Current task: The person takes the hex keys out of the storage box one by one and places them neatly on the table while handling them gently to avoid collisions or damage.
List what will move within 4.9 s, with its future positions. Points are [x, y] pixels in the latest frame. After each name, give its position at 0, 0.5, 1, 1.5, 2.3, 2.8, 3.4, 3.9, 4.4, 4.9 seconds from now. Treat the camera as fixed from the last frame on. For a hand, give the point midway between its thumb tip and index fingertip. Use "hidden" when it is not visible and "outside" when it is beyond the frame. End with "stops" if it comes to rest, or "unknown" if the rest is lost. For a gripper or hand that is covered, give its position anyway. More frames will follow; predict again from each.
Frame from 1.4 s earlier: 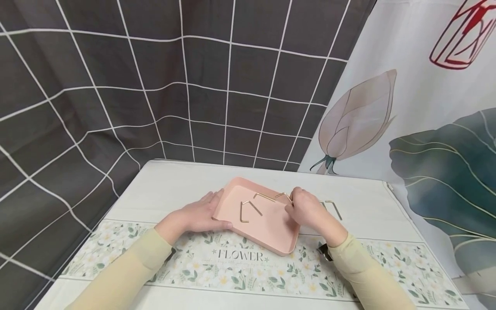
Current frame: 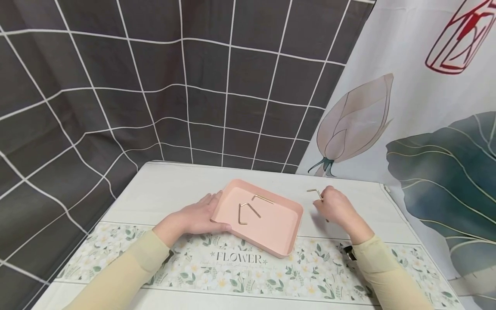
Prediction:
L-shaped metal hex key: [319, 194] [328, 195] [338, 198] [346, 202] [346, 205] [346, 205] [345, 206] [344, 205] [343, 205] [347, 212]
right hand: [325, 203] [335, 204] [345, 207] [353, 212] [355, 216] [355, 216] [355, 215] [354, 216] [351, 217] [348, 201]

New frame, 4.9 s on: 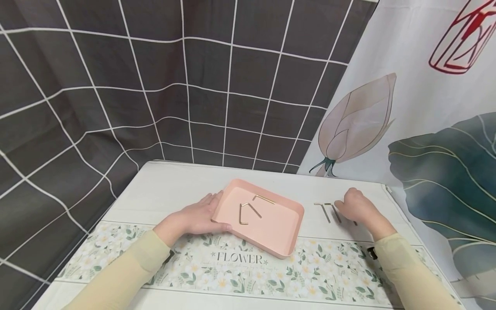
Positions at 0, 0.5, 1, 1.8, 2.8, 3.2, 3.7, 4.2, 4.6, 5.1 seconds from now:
right hand: [350, 201] [332, 196] [316, 194] [296, 195] [278, 202] [272, 206] [266, 211] [260, 210] [257, 209] [256, 209]

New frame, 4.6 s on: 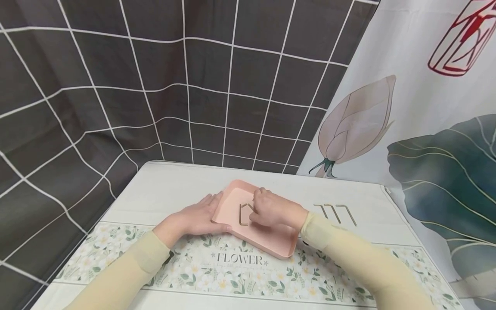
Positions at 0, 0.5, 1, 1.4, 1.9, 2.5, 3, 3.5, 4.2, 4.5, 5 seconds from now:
L-shaped metal hex key: [251, 207] [251, 207] [251, 207] [249, 206] [250, 205] [250, 205] [251, 205] [255, 204] [263, 200] [268, 197] [277, 195]
right hand: [257, 209] [256, 209] [256, 213] [256, 211] [255, 208] [256, 211] [258, 211] [260, 210] [270, 205] [275, 204] [284, 201]

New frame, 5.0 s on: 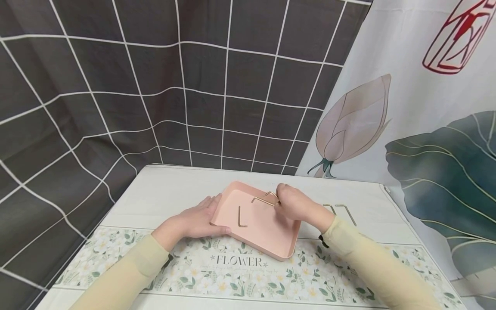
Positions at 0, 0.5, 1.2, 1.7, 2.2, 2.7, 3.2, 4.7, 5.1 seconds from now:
L-shaped metal hex key: [274, 195] [285, 194] [301, 191] [314, 192] [326, 194] [339, 197] [352, 199] [359, 208] [359, 208]
right hand: [282, 202] [292, 200] [309, 198] [322, 200] [335, 202] [347, 204] [361, 205] [369, 218] [368, 219]

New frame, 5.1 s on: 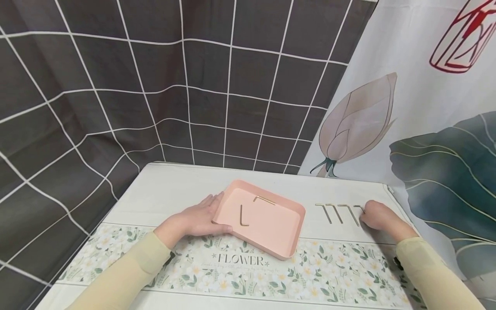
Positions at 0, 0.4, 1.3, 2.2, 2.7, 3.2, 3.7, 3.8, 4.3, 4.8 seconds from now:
right hand: [371, 219] [372, 220] [340, 191] [302, 192] [286, 197] [276, 203] [268, 208] [267, 208] [265, 207] [268, 204]

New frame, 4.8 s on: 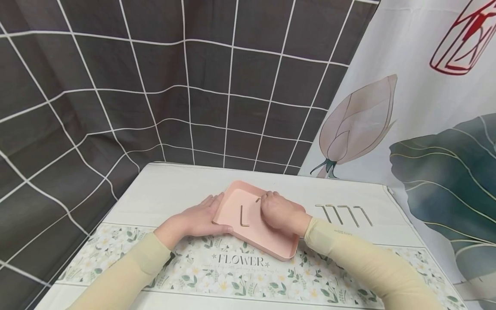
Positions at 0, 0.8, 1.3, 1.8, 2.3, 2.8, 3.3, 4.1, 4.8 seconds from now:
L-shaped metal hex key: [260, 200] [264, 205] [265, 207] [266, 209] [267, 204] [273, 201] [283, 197] [305, 195] [320, 197]
right hand: [268, 205] [272, 208] [273, 208] [273, 209] [275, 209] [281, 206] [292, 205] [313, 204] [327, 206]

